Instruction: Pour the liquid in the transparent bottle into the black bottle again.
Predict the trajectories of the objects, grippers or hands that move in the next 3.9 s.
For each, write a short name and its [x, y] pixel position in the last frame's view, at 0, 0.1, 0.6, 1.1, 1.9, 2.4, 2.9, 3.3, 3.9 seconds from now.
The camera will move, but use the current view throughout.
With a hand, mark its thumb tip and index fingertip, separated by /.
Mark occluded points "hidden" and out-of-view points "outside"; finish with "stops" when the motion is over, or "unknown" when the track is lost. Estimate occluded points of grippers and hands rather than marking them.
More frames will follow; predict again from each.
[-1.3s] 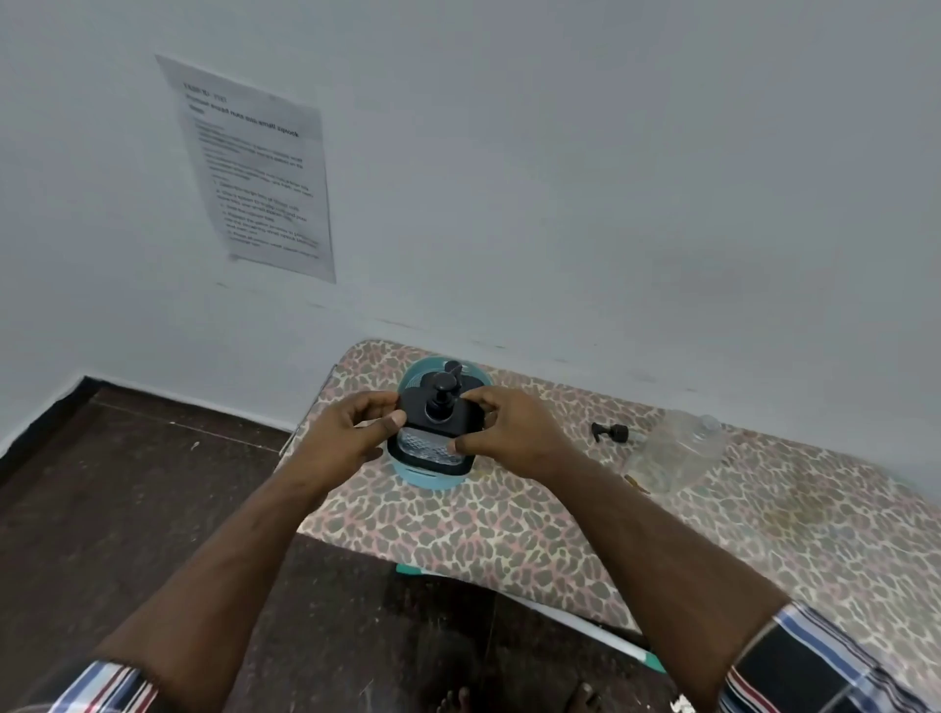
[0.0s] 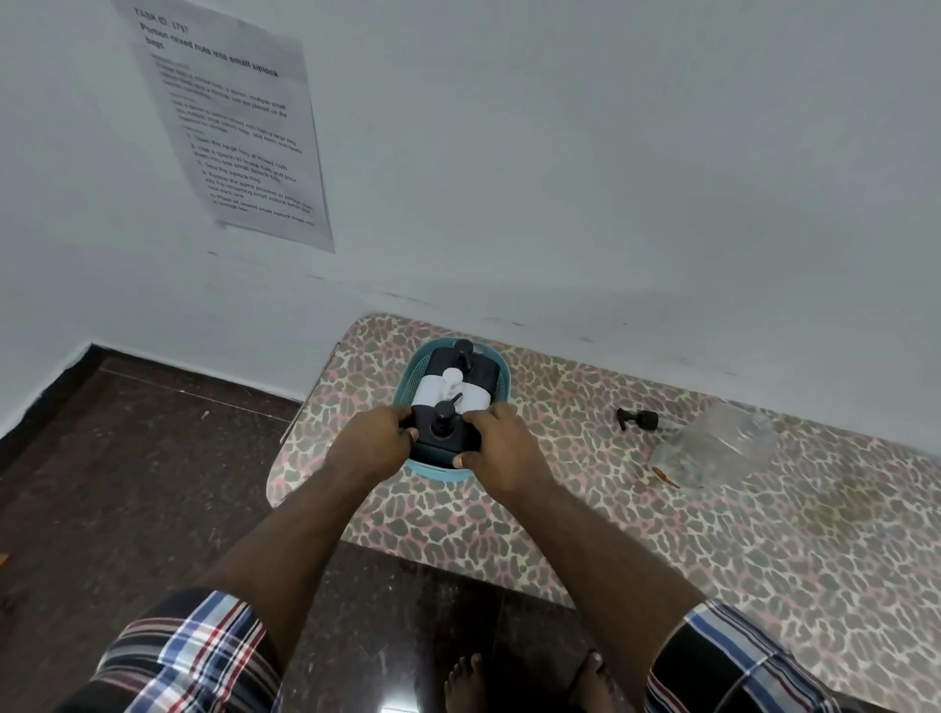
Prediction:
transparent bottle: [715, 448] [715, 448] [715, 448] [722, 448] [642, 454] [622, 442] [620, 446] [645, 425] [681, 428]
black pump head with tube: [641, 420] [641, 420] [641, 420] [641, 420] [687, 351] outside outside [880, 295] outside
left hand: [407, 430]/[414, 421] [406, 431]/[412, 419] [490, 493]/[487, 501] [720, 480]/[703, 413] [666, 460]/[639, 407] [649, 452]/[647, 385] [648, 468]/[655, 384] [693, 430]/[699, 339] [733, 431]/[748, 334]
right hand: [458, 459]/[466, 419] [461, 455]/[466, 419] [554, 472]/[539, 433] [802, 351]/[794, 339] [671, 369]/[676, 343] outside outside [809, 324]/[823, 288] [917, 308]/outside

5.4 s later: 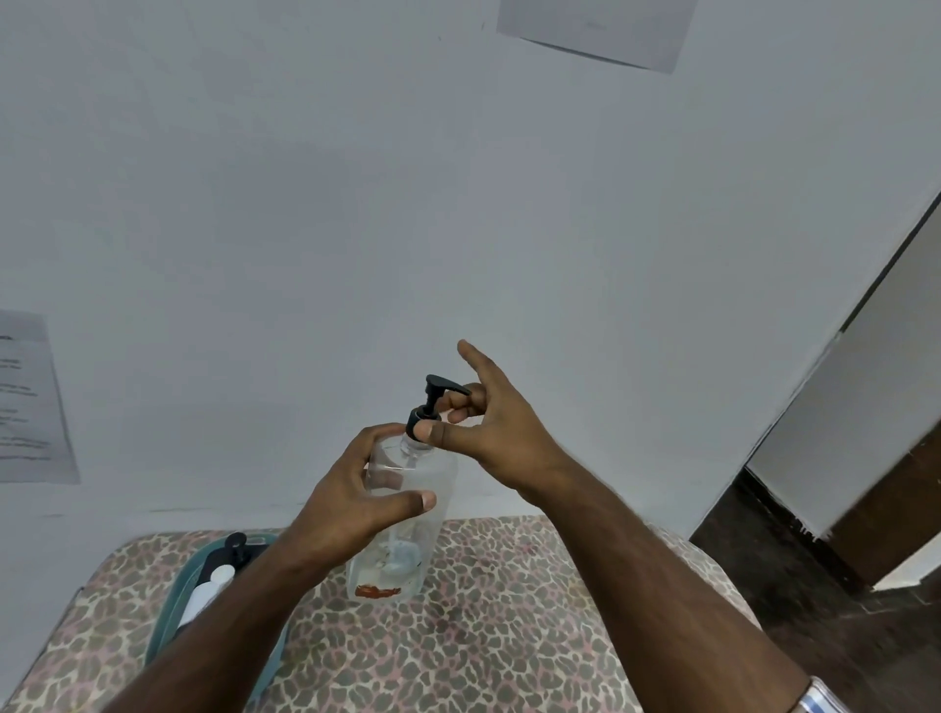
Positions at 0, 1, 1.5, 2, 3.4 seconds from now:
transparent bottle: [401, 517] [400, 515] [396, 512] [418, 596] [417, 517]
black pump head with tube: [428, 409] [423, 410] [423, 421] [429, 531] [424, 469]
left hand: [430, 492]/[411, 431] [431, 489]/[407, 427] [432, 487]/[396, 435] [434, 610]/[417, 535] [408, 568]/[387, 510]
right hand: [418, 426]/[461, 342] [411, 427]/[454, 350] [408, 431]/[441, 370] [418, 621]/[432, 561] [426, 537]/[440, 503]

